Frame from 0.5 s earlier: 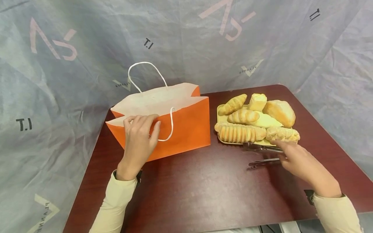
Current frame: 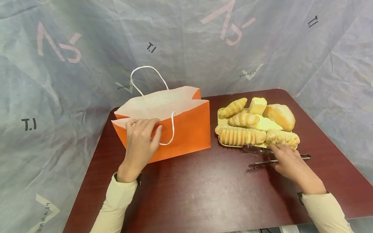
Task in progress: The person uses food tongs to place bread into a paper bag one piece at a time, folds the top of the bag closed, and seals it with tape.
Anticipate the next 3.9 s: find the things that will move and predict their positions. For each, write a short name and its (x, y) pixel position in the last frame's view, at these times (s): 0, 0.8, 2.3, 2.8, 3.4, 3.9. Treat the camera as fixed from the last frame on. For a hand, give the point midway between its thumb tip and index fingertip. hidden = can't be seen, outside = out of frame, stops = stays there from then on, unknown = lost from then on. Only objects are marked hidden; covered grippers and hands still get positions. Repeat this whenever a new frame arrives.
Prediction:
metal food tongs: (274, 156) (265, 135) (274, 140) (271, 135) (254, 120) hidden
ridged spiral bread loaf: (241, 136) (241, 136) (237, 131) (230, 118) (211, 101) hidden
left hand: (161, 124) (163, 130) (160, 133) stops
right hand: (273, 156) (261, 137) (261, 138) (262, 131) (247, 117) unknown

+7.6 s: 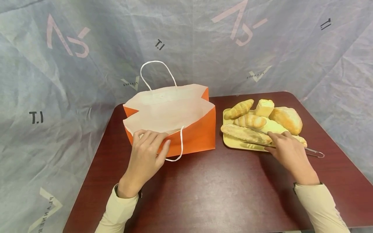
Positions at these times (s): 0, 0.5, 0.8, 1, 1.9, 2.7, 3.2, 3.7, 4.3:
metal food tongs: (279, 144) (278, 143) (278, 143) (278, 143) (281, 138) (277, 126) (260, 115) (229, 110) hidden
long pale baguette: (247, 135) (245, 134) (246, 133) (246, 131) (244, 119) (234, 98) (216, 85) (177, 87) hidden
right hand: (268, 141) (267, 142) (267, 144) (268, 144) (273, 133) (274, 123) (257, 112) (224, 108) unknown

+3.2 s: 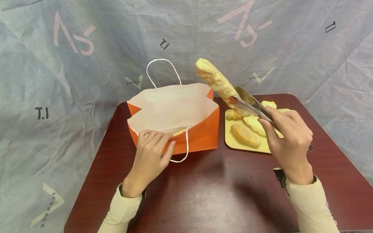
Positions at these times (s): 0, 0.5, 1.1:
metal food tongs: (265, 116) (234, 110) hidden
long pale baguette: (221, 85) (183, 86) hidden
right hand: (262, 113) (229, 108) unknown

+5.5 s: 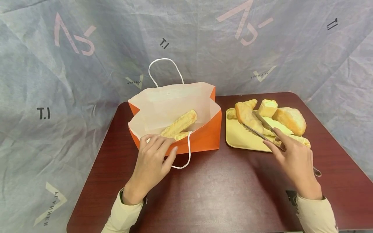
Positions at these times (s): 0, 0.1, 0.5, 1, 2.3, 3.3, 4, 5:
metal food tongs: (276, 139) (277, 138) (278, 132) (271, 125) (224, 118) (247, 116) (298, 130) (325, 151)
orange-striped croissant: (249, 118) (249, 116) (250, 108) (242, 100) (186, 103) (187, 127) stops
right hand: (270, 137) (271, 136) (273, 130) (268, 125) (217, 117) (243, 115) (290, 125) (316, 149)

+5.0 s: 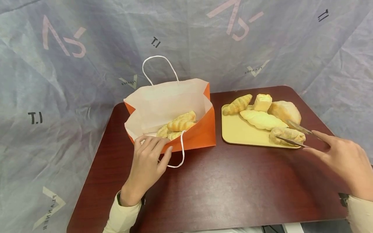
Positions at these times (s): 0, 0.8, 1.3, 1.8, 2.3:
short twisted bread roll: (287, 136) (287, 136) (289, 135) (286, 128) hidden

